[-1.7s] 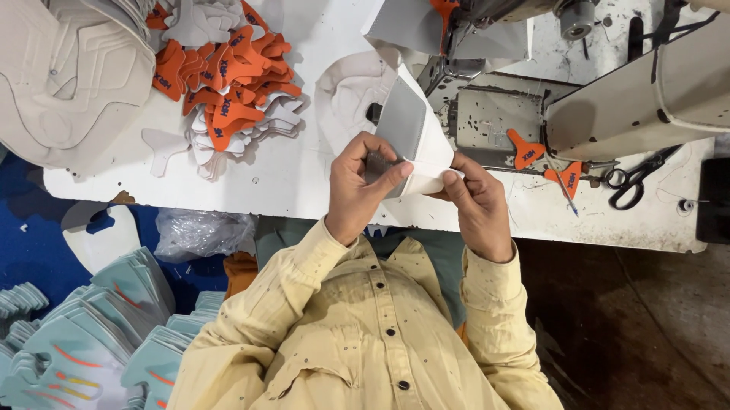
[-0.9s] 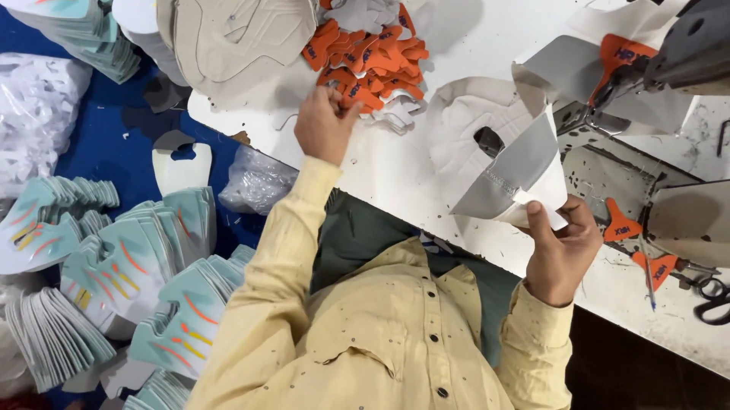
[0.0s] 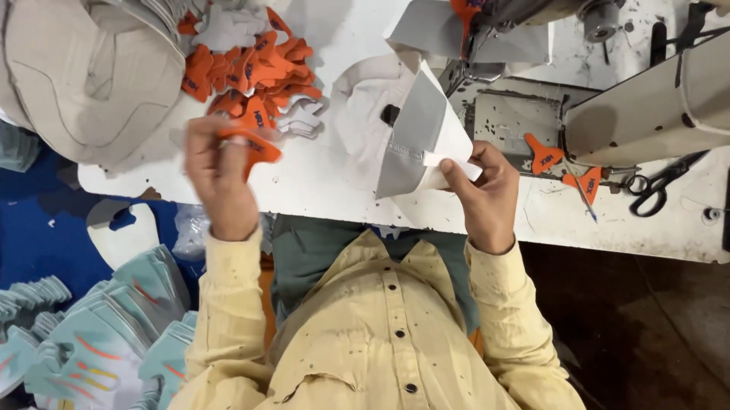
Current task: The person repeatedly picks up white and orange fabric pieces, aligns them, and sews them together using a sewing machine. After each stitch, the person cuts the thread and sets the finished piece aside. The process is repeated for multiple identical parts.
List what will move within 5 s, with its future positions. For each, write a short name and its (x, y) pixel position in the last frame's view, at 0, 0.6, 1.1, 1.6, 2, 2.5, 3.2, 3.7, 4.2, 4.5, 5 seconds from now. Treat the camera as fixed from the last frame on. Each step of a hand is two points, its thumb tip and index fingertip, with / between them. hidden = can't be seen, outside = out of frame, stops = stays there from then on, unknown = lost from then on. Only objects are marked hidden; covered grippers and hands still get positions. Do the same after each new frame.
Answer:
grey and white shoe upper: (416, 137) (428, 121) (428, 117) (428, 116) (421, 127) (407, 152) (469, 158) (482, 77) (486, 54) (491, 49) (493, 48)
orange HRX patch: (253, 146) (433, 160) (432, 156) (429, 158) (427, 166) (401, 190) (455, 157) (471, 55) (483, 28) (478, 24) (478, 25)
left hand: (242, 132)/(233, 130) (424, 157)/(420, 147) (428, 153)/(423, 144) (427, 155)/(420, 146) (419, 172)/(379, 132) (400, 187)/(389, 173) (445, 189)/(435, 131) (453, 93)/(447, 34) (465, 69)/(454, 6) (464, 58)/outside (453, 53)/outside
right hand: (446, 162)/(450, 154) (448, 159)/(453, 154) (446, 160)/(451, 153) (445, 164)/(448, 151) (437, 172)/(446, 154) (464, 187)/(451, 170) (489, 207)/(460, 160) (517, 101)/(478, 62) (527, 76)/(493, 34) (515, 93)/(496, 53) (518, 97)/(492, 54)

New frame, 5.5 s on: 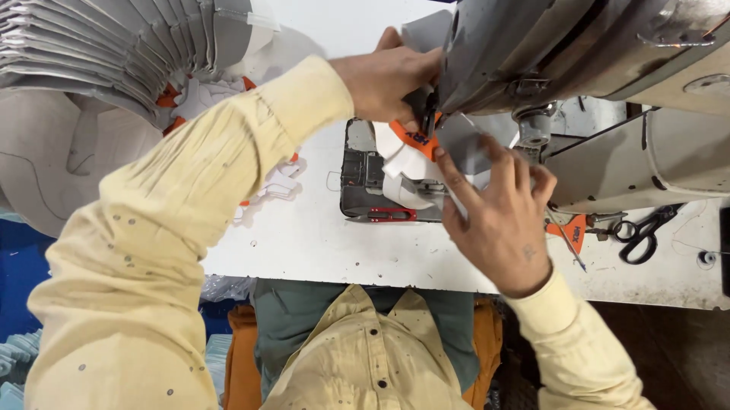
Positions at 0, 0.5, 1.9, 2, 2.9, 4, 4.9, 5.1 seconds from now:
grey and white shoe upper: (443, 146) (438, 145) (409, 141) (409, 141) (419, 172) (410, 183) (420, 176) (419, 173)
orange HRX patch: (419, 137) (416, 131) (407, 117) (408, 115) (413, 156) (412, 158) (413, 150) (414, 148)
shoe upper with orange patch: (431, 30) (431, 30) (431, 30) (431, 30) (431, 30) (321, 164) hidden hidden
red thread snips: (386, 214) (386, 214) (386, 214) (386, 214) (386, 214) (378, 240) stops
left hand: (411, 126)/(440, 78) (413, 126)/(465, 90) (402, 119)/(402, 72) (401, 119)/(402, 71) (420, 169)/(402, 151) (327, 157)/(307, 141) (366, 157)/(374, 142) (409, 145)/(420, 144)
right hand: (448, 200)/(434, 156) (429, 202)/(429, 155) (476, 164)/(444, 139) (479, 165)/(445, 136) (454, 124)/(452, 101) (383, 231)/(366, 246) (396, 257)/(397, 241) (426, 224)/(440, 201)

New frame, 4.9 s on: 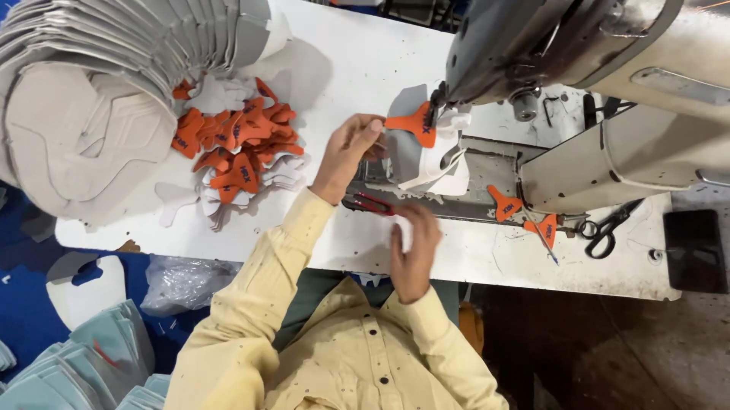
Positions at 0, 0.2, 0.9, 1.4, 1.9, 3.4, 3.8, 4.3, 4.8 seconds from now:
grey and white shoe upper: (422, 148) (420, 147) (421, 131) (419, 133) (419, 138) (426, 148) (429, 151) (425, 129) (428, 115)
orange HRX patch: (416, 124) (417, 123) (414, 107) (408, 101) (410, 102) (416, 140) (423, 144) (422, 122) (426, 110)
left hand: (375, 128)/(381, 119) (413, 118)/(421, 122) (423, 114)/(419, 103) (419, 108)/(411, 98) (419, 111)/(411, 102) (417, 180)/(417, 147) (432, 178)/(431, 147) (427, 160)/(425, 123) (411, 135)/(422, 110)
right hand: (396, 225)/(398, 209) (427, 187)/(441, 161) (432, 173)/(432, 146) (452, 164)/(445, 133) (456, 163)/(449, 133) (464, 138)/(451, 126) (466, 124)/(453, 115) (471, 116)/(460, 103) (474, 124)/(471, 115)

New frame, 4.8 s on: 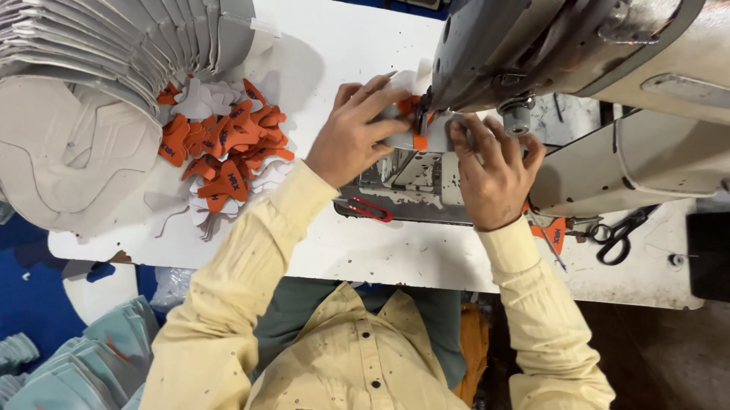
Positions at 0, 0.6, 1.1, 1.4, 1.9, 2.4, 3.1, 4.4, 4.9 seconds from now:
grey and white shoe upper: (420, 120) (400, 113) (411, 117) stops
orange HRX patch: (414, 117) (407, 98) (419, 101) stops
grey and white shoe upper: (71, 150) (71, 150) (68, 157) (29, 209) (402, 222) (389, 213) (381, 220) (379, 214) (374, 215)
left hand: (395, 149)/(404, 125) (386, 147)/(392, 134) (47, 213)/(1, 229) (16, 281)/outside (359, 211)/(341, 183) (403, 240)/(395, 207) (392, 246)/(388, 213) (351, 226)/(349, 208) (248, 214)/(242, 212)
right hand: (462, 137)/(458, 127) (634, 208)/(701, 184) (462, 265)/(457, 253) (408, 260)/(394, 252) (427, 259)/(441, 233) (431, 247)/(426, 239) (426, 245)/(416, 247) (412, 239)/(414, 231) (412, 237)/(413, 226)

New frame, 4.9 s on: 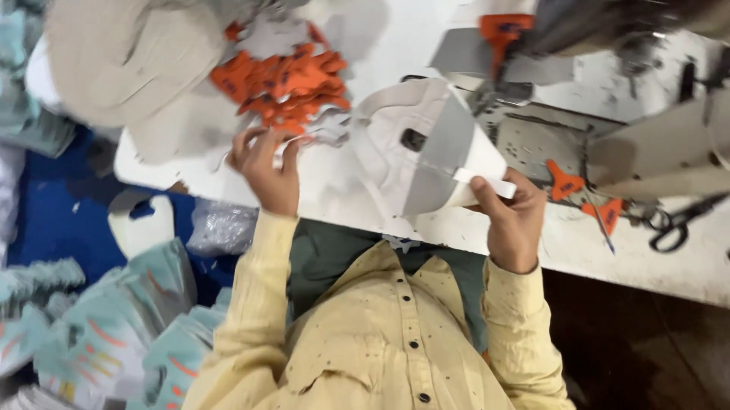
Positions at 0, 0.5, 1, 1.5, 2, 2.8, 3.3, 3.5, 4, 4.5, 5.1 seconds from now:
grey and white shoe upper: (439, 148) (453, 133) (454, 130) (450, 129) (449, 134) (440, 154) (430, 183) (461, 209) (508, 156) (527, 77) (529, 78)
orange HRX patch: (285, 122) (429, 174) (449, 170) (450, 171) (452, 175) (446, 191) (422, 221) (442, 238) (477, 172) (487, 103) (486, 93)
left hand: (300, 138)/(296, 135) (440, 173)/(440, 158) (452, 173)/(444, 161) (451, 174)/(443, 165) (452, 177)/(442, 165) (444, 194)/(433, 192) (420, 217)/(419, 185) (442, 236)/(448, 196) (484, 171)/(481, 121) (503, 84)/(501, 23) (502, 77)/(503, 15)
right hand: (476, 178)/(476, 169) (480, 177)/(477, 170) (478, 179)/(475, 171) (475, 181)/(474, 169) (475, 184)/(472, 174) (458, 196)/(465, 185) (459, 214)/(493, 170) (503, 254)/(455, 218) (537, 200)/(511, 157) (563, 112)/(528, 62) (554, 119)/(540, 69)

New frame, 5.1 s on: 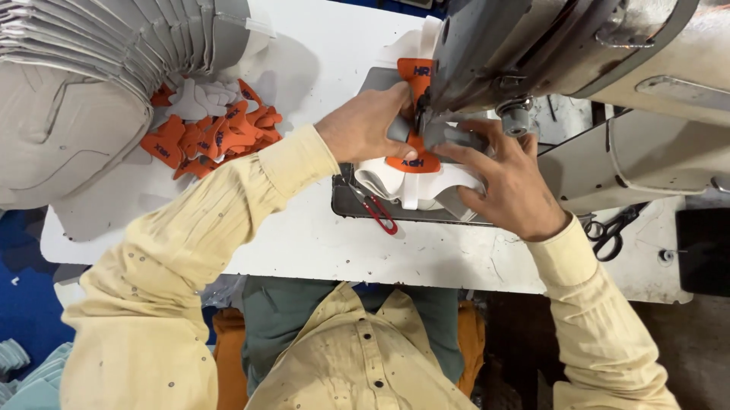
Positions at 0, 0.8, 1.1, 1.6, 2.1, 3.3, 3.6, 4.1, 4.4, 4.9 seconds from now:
grey and white shoe upper: (436, 157) (431, 151) (432, 144) (423, 142) (407, 142) (394, 150) (408, 169) (411, 168) (412, 170) (408, 172)
orange HRX patch: (414, 157) (409, 144) (410, 133) (405, 129) (402, 121) (390, 130) (395, 153) stops
left hand: (414, 156)/(406, 104) (399, 136)/(402, 91) (401, 124)/(426, 80) (405, 113)/(447, 93) (391, 123)/(409, 88) (389, 147)/(376, 113) (396, 167)/(376, 140) (411, 162)/(383, 150) (406, 160)/(382, 150) (391, 188)/(373, 164)
right hand: (464, 190)/(441, 152) (456, 192)/(437, 156) (448, 194)/(431, 151) (421, 193)/(418, 152) (445, 175)/(424, 141) (465, 140)/(446, 117) (449, 132)/(442, 115) (428, 119)/(415, 94) (452, 130)/(449, 106) (361, 247)/(366, 226)

